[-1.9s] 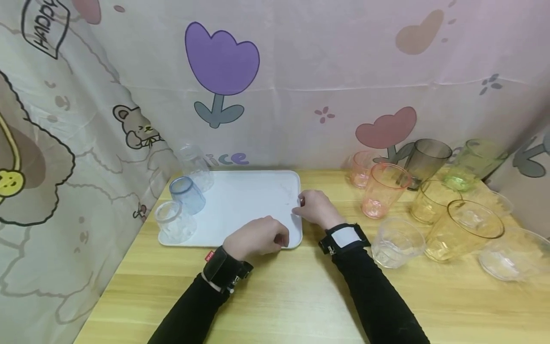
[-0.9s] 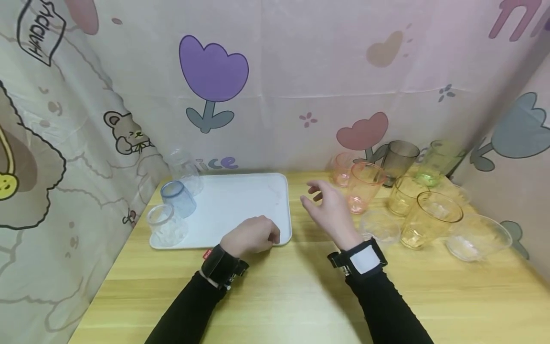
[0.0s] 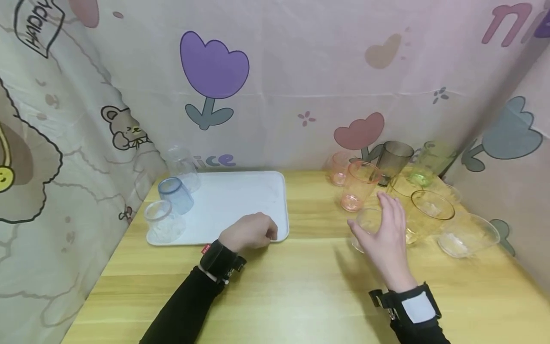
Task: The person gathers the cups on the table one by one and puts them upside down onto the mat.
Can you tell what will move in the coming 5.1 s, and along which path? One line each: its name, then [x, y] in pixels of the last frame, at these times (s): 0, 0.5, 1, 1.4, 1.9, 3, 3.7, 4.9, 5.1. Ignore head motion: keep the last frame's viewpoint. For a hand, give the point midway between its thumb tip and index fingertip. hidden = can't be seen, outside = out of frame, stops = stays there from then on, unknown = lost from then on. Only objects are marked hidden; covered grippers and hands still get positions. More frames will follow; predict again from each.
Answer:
short clear cup: [368, 229] [368, 229] [372, 231] [363, 231] [342, 224] [284, 188] [283, 183] [244, 165] [236, 166]
left hand: [274, 246] [274, 246] [273, 245] [273, 246] [272, 245] [270, 203] [279, 189] [239, 167] [233, 167]
right hand: [371, 209] [390, 221] [380, 229] [372, 225] [348, 216] [298, 181] [290, 177] [289, 215] [289, 219]

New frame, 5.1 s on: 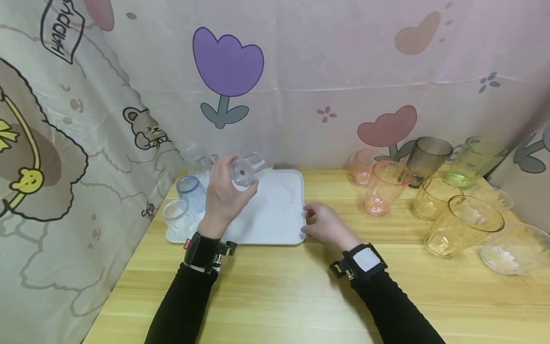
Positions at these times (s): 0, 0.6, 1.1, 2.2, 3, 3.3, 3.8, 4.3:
short clear cup: [250, 168] [239, 170] [234, 171] [228, 174] stops
left hand: [248, 168] [242, 166] [236, 163] [228, 163] [248, 163] [266, 171] [299, 196] [313, 233]
right hand: [307, 222] [307, 227] [307, 228] [306, 227] [308, 221] [314, 199] [369, 161] [413, 159]

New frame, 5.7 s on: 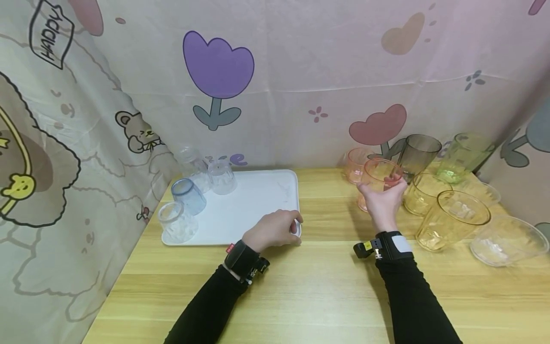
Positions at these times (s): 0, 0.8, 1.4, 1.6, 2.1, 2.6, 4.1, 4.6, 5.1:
tall pink cup: [377, 184] [371, 183] [343, 180] [336, 180] [319, 180] [313, 183] [274, 160] [254, 160] [235, 166]
left hand: [305, 234] [305, 235] [306, 212] [306, 201] [310, 197] [315, 200] [268, 170] [248, 160] [233, 157]
right hand: [383, 178] [379, 175] [357, 170] [353, 167] [339, 168] [334, 173] [303, 212] [304, 222] [304, 226]

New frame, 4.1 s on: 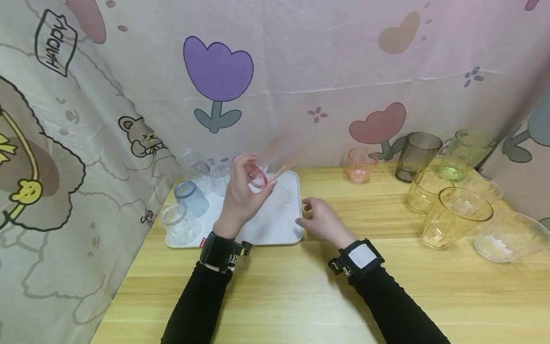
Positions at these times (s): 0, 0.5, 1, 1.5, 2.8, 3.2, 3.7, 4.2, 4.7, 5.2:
tall pink cup: [274, 161] [255, 161] [237, 167] [223, 176] [218, 190] [217, 191] stops
left hand: [268, 170] [249, 161] [234, 158] [219, 162] [215, 172] [211, 174] [211, 174] [227, 162] [285, 185] [307, 217]
right hand: [305, 212] [306, 222] [306, 225] [307, 230] [306, 226] [306, 225] [306, 228] [305, 204] [330, 173] [357, 153]

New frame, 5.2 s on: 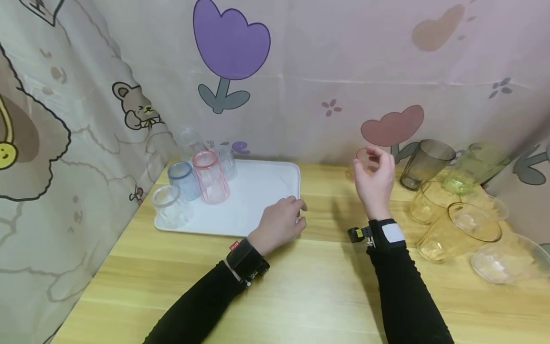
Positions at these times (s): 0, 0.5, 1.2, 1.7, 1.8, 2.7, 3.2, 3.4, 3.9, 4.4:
short pink cup: [364, 163] [364, 163] [366, 165] [364, 168] [361, 169] [343, 159] [320, 159] [311, 164] [302, 173] [300, 175]
left hand: [308, 216] [307, 227] [307, 228] [307, 229] [307, 229] [307, 229] [306, 191] [304, 185] stops
right hand: [369, 154] [391, 155] [379, 162] [377, 163] [375, 162] [355, 154] [335, 153] [324, 156] [308, 163] [307, 164]

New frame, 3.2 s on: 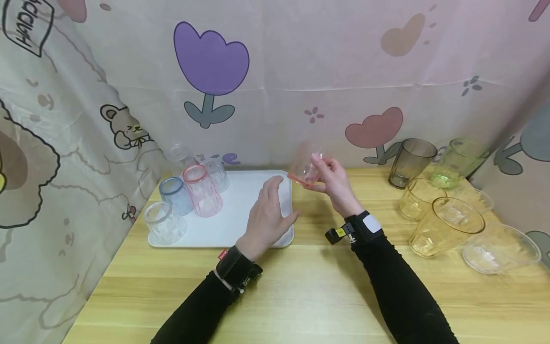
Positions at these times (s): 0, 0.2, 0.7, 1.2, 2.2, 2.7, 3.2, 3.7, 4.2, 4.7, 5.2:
short pink cup: [306, 164] [297, 169] [289, 179] [286, 181] [240, 180] [222, 199] [213, 214] [206, 221] [201, 223] stops
left hand: [294, 197] [292, 191] [293, 189] [293, 188] [241, 180] [222, 192] [215, 204] [210, 210] [203, 215] [197, 215] [198, 215]
right hand: [320, 158] [309, 161] [294, 170] [293, 170] [290, 197] [291, 209] [291, 211] stops

